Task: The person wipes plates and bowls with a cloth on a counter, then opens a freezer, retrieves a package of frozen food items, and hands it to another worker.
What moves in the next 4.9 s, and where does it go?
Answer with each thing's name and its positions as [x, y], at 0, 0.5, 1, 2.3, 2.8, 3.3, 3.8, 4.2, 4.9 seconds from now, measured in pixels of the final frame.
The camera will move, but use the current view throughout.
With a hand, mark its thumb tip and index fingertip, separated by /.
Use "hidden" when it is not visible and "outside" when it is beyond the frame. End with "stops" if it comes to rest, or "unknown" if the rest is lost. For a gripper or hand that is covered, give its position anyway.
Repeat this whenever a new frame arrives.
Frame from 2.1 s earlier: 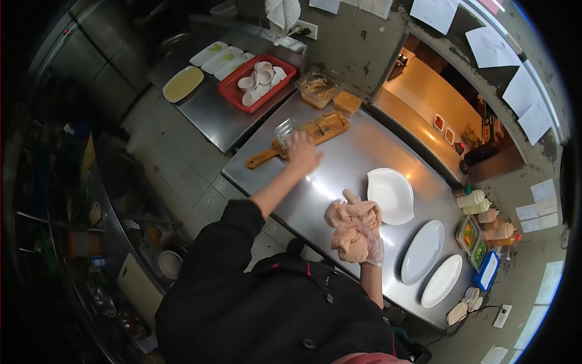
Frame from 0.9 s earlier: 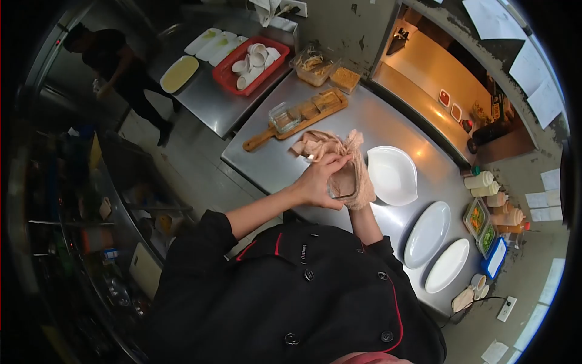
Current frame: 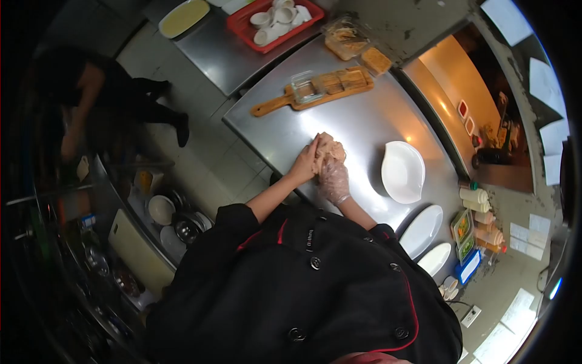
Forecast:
peach cloth: [327, 152] [339, 150] [373, 154] [377, 148] [370, 154] [361, 168] [346, 165] [335, 150] [337, 151]
square glass dish: [318, 155] [326, 152] [322, 141] [342, 126] [348, 131] [347, 143] [330, 139] [335, 157] [349, 81]
left hand: [324, 164]/[317, 136] [319, 146]/[328, 150] [306, 124]/[314, 140] [333, 114]/[346, 125] [359, 147]/[364, 118] [353, 170]/[366, 131] [317, 119]/[341, 127] [332, 176]/[335, 150] [311, 128]/[305, 101]
right hand: [321, 178]/[326, 161] [338, 142]/[338, 133] [367, 149]/[375, 141] [380, 142]/[383, 136] [356, 157]/[367, 132] [364, 149]/[358, 134] [338, 168]/[356, 132] [340, 163]/[350, 137] [338, 87]/[355, 69]

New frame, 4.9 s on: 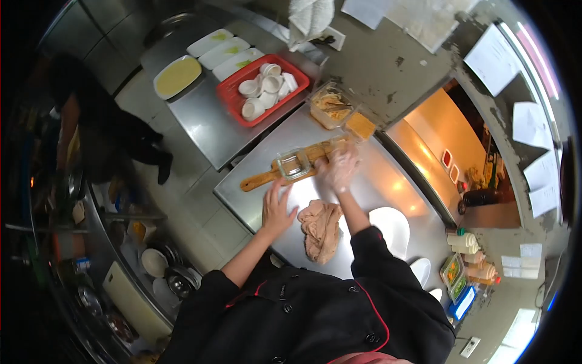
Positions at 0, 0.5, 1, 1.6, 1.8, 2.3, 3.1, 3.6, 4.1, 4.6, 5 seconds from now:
peach cloth: [320, 229] [328, 225] [352, 225] [353, 226] [350, 241] [345, 247] [326, 251] [319, 249] [319, 249] [319, 249] [335, 228]
square glass dish: [290, 164] [301, 164] [335, 200] [354, 241] [347, 220] [328, 239] [325, 234] [308, 219] [314, 161] stops
square glass dish: [293, 167] [293, 167] [293, 167] [293, 167] [293, 167] [293, 167] [293, 167] [293, 167] [293, 167] [292, 166] [316, 195]
left hand: [296, 208]/[290, 184] [299, 183]/[306, 154] [346, 201]/[348, 188] [351, 264]/[369, 235] [335, 250]/[358, 216] [323, 221]/[338, 222] [336, 241]/[337, 232] [290, 201]/[314, 206] [294, 204]/[290, 194] [298, 184]/[282, 152] [323, 217]/[311, 187]
right hand: [322, 163]/[338, 144] [320, 240]/[321, 226] [359, 219]/[363, 204] [366, 222]/[360, 207] [356, 229]/[350, 215] [343, 229]/[354, 212] [328, 231]/[323, 230] [325, 238]/[336, 212] [312, 164]/[324, 141] [295, 216]/[301, 192] [356, 228]/[349, 214]

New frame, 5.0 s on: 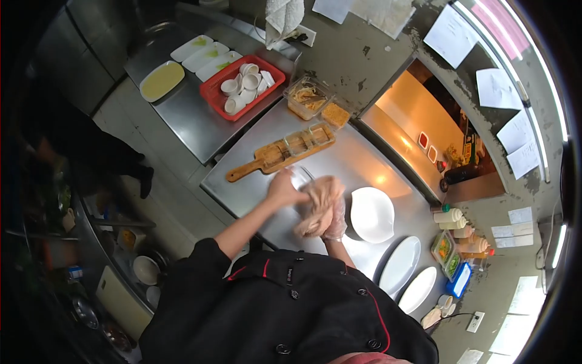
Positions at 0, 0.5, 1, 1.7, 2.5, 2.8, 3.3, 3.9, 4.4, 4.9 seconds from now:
peach cloth: [319, 205] [328, 236] [320, 217] [300, 219] [306, 234] [316, 226] [329, 237] [337, 239] [330, 242] [330, 245]
wooden paddle board: [287, 151] [287, 151] [287, 151] [287, 151] [287, 151] [287, 151] [287, 151] [287, 155] [263, 140] [265, 142]
square glass dish: [298, 178] [331, 199] [310, 202] [307, 206] [296, 207] [273, 180] [247, 152] stops
left hand: [306, 195]/[292, 170] [322, 220]/[338, 184] [308, 226]/[330, 189] [320, 222]/[325, 203] [299, 187]/[308, 193] [267, 169]/[274, 168] [266, 142]/[263, 139] [249, 187]/[247, 175] [233, 180]/[227, 168] [328, 245]/[334, 230]
right hand: [338, 201]/[331, 190] [338, 211]/[321, 201] [315, 234]/[321, 212] [302, 227]/[299, 223] [312, 228]/[309, 221] [330, 210]/[327, 208] [350, 225]/[346, 221] [359, 229]/[349, 226] [350, 232]/[344, 228] [366, 267]/[360, 247]

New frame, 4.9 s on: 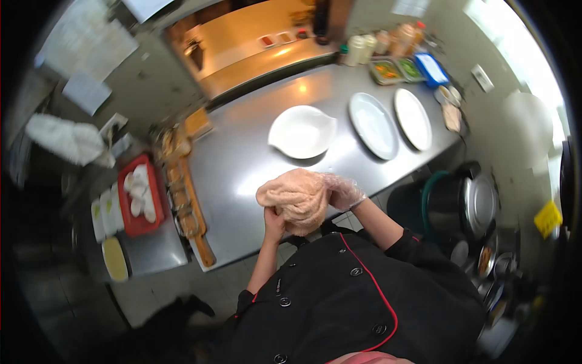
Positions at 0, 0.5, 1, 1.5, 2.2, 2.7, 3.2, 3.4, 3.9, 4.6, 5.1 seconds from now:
peach cloth: [296, 198] [405, 202] [475, 180] [519, 147] [522, 131] stops
small lidded plastic cup: hidden hidden hidden hidden hidden hidden hidden hidden hidden [515, 57] [500, 81]
left hand: [289, 205]/[280, 189] [402, 217]/[404, 201] [495, 185]/[497, 176] [512, 141]/[515, 134] unknown
right hand: [326, 184]/[307, 175] [426, 215]/[428, 191] [481, 204]/[478, 197] [547, 168]/[546, 162] [525, 167]/[524, 158] unknown

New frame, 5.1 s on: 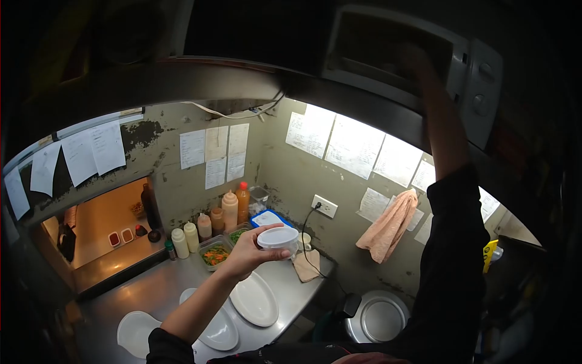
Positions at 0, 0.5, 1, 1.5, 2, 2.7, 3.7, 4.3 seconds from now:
small lidded plastic cup: [277, 241] [311, 186] [301, 202] [284, 218] [296, 229] [213, 286] hidden hidden
small lidded plastic cup: hidden [331, 105] [300, 178] [283, 196] [295, 207] [202, 273] hidden hidden
left hand: [288, 256]/[282, 228] [322, 194]/[309, 166] [310, 209]/[296, 159] [293, 231]/[283, 175] [305, 243]/[274, 171] [225, 297]/[174, 244] unknown
right hand: [396, 57]/[398, 53] [353, 98]/[351, 89] [370, 79]/[362, 66] [393, 64]/[404, 53] [380, 57]/[379, 51] [187, 273]/[174, 232] unknown

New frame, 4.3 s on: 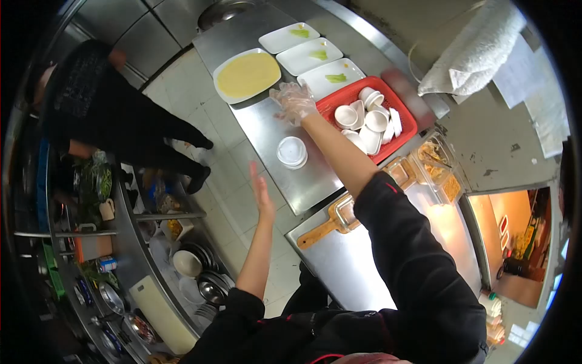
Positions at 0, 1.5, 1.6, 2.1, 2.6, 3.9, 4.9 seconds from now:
small cup of brown food: [287, 98] [304, 128] stops
left hand: [268, 178]/[250, 165] outside/[370, 363] outside/[369, 359] outside/[379, 361] outside/[377, 359] [350, 360]/[350, 356] outside
right hand: [281, 104]/[278, 93] outside outside outside unknown

